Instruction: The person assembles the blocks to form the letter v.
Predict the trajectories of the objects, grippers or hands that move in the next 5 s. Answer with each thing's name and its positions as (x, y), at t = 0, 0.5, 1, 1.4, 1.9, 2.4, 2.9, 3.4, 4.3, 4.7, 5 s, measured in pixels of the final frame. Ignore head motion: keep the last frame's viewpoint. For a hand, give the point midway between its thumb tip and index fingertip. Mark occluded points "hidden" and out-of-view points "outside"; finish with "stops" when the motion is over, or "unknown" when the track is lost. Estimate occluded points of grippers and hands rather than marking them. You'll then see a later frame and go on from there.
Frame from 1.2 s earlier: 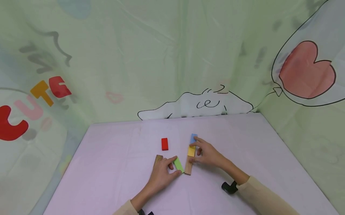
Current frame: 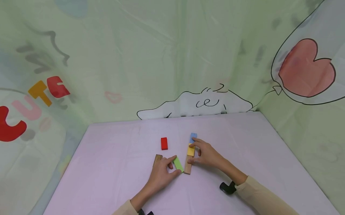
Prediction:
left hand: (187, 163) (187, 163) (187, 163) (186, 163) (178, 151) (168, 143) (168, 143) (171, 143) stops

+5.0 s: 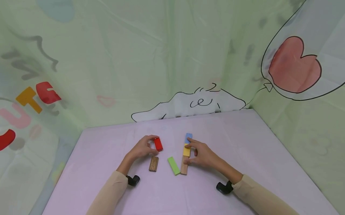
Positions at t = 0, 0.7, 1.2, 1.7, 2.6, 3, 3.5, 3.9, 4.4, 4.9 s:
red block: (158, 145) (160, 145) (163, 146) (165, 147) (167, 151) stops
left hand: (167, 145) (168, 146) (171, 147) (173, 148) (175, 151) stops

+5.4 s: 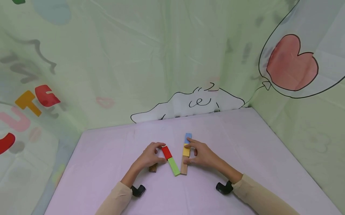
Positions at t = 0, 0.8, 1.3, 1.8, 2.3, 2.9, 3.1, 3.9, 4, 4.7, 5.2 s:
dark brown wooden block: (154, 167) (154, 167) (154, 167) (154, 164) (154, 164) (153, 163) (154, 161) (153, 152) (153, 150) (153, 145) (154, 143)
left hand: (174, 153) (164, 156) (162, 162) (163, 164) (162, 164) (162, 163) (163, 161) (162, 152) (162, 151) (162, 145) (163, 144)

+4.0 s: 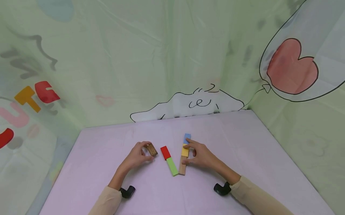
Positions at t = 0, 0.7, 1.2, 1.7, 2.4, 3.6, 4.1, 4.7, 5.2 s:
dark brown wooden block: (152, 150) (152, 145) (153, 143) (154, 142) (157, 140) (161, 141) stops
left hand: (161, 151) (161, 145) (162, 144) (162, 143) (165, 141) (169, 141) stops

